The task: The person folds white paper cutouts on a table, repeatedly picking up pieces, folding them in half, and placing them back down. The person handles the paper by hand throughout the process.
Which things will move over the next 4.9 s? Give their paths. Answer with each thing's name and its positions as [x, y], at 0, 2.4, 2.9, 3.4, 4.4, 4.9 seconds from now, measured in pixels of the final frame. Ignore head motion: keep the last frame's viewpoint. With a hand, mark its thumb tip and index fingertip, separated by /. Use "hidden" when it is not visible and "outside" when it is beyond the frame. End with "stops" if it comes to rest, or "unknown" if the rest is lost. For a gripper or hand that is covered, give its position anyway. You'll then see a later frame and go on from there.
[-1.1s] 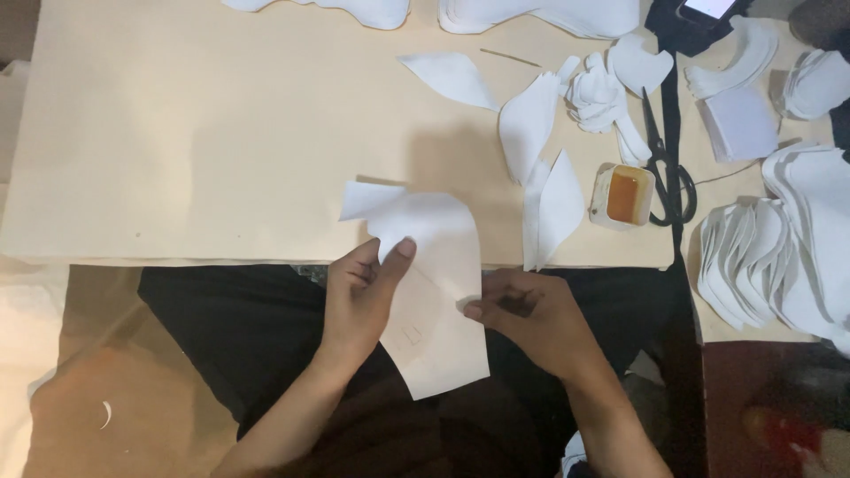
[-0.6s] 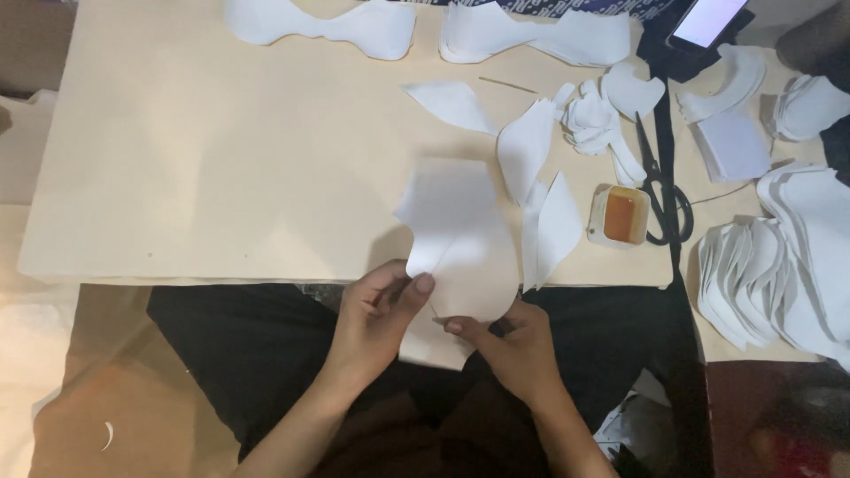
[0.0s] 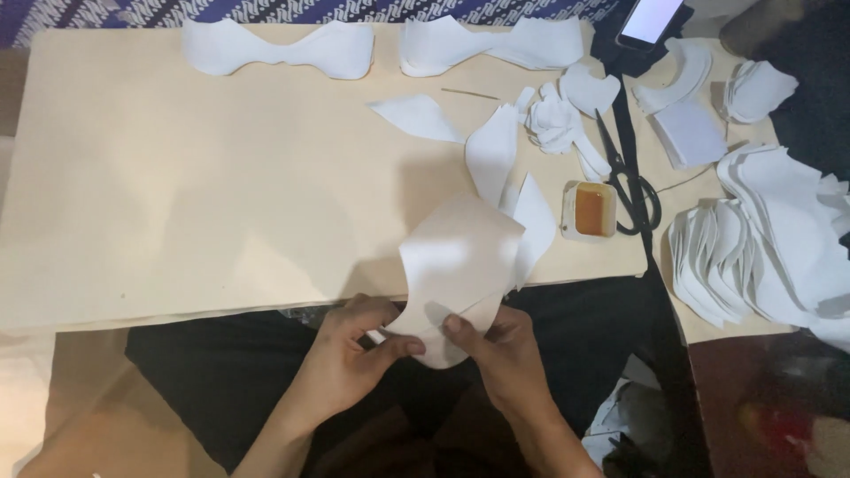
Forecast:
large joined white paper cutout: [454, 276] outside [779, 208] stops
bow-shaped white paper cutout: [282, 52] [282, 52] [282, 52] [286, 49] [236, 175] [397, 296]
leaf-shaped white paper cutout: [417, 117] [417, 117] [417, 117] [417, 117] [443, 148] [546, 303]
left hand: [424, 342]/[415, 327] [414, 245]/[425, 247] [277, 115]/[274, 115] [273, 55]/[268, 65] [214, 184]/[244, 153] [395, 300]/[418, 284]
right hand: [453, 317]/[447, 302] outside unknown

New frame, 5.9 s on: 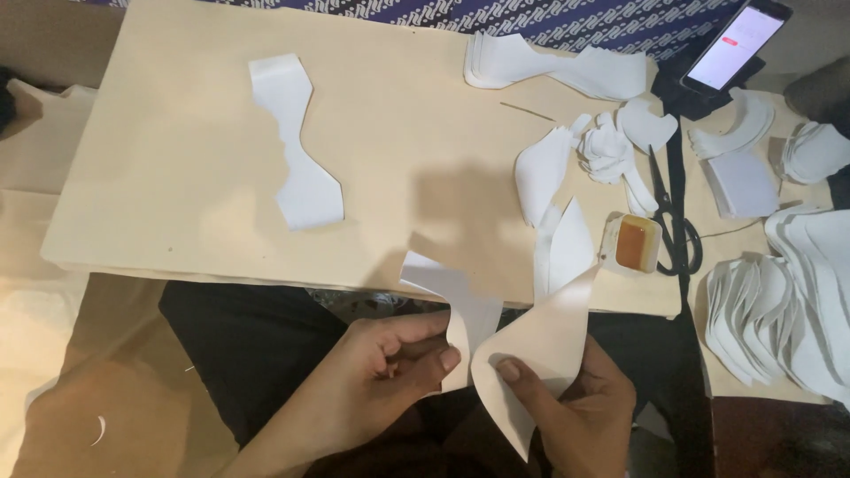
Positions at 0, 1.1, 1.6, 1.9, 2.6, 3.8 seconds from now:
bow-shaped white paper cutout: [467, 325] [456, 318] [462, 325] [464, 327] [470, 320] [480, 292]
leaf-shaped white paper cutout: [534, 356] [484, 401] [479, 402] [474, 404] [477, 388] [482, 388]
left hand: [460, 356]/[491, 345] [454, 388]/[412, 380] [454, 397]/[427, 387] [459, 399]/[453, 382] [482, 388]/[472, 375] [468, 360]/[460, 364]
right hand: [503, 357]/[525, 338] [485, 384]/[479, 384] [482, 393]/[486, 387] [483, 395]/[488, 388] [487, 383]/[499, 395] [525, 321]/[543, 282]

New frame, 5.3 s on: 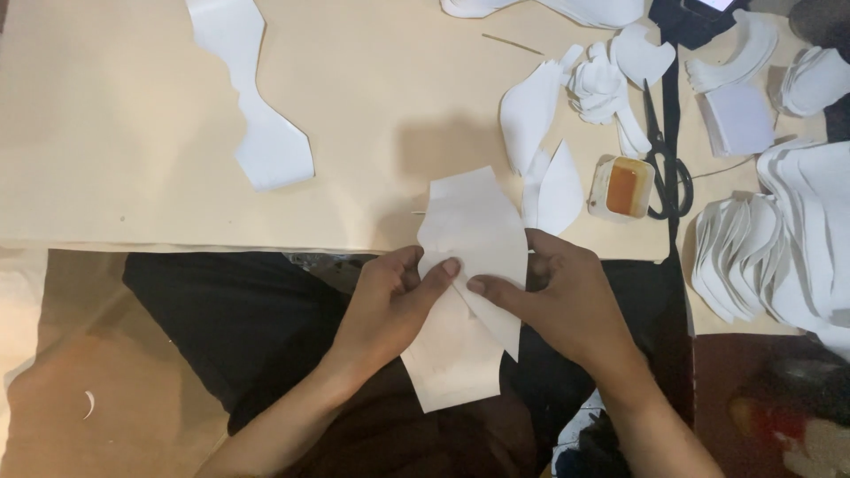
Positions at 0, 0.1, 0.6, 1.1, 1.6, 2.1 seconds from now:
bow-shaped white paper cutout: [445, 325] [443, 323] [435, 309] [431, 290] [426, 263] [484, 244]
leaf-shaped white paper cutout: [485, 259] [482, 260] [466, 251] [463, 256] [469, 263] [487, 300]
left hand: [450, 265]/[439, 290] [450, 260]/[439, 286] [423, 242]/[423, 262] [449, 272]/[453, 266] [443, 274]/[441, 282] [450, 317]/[431, 301]
right hand: [462, 287]/[484, 246] [471, 291]/[491, 253] [472, 308]/[476, 277] [465, 305]/[457, 273] [442, 306]/[445, 278] [467, 288]/[475, 250]

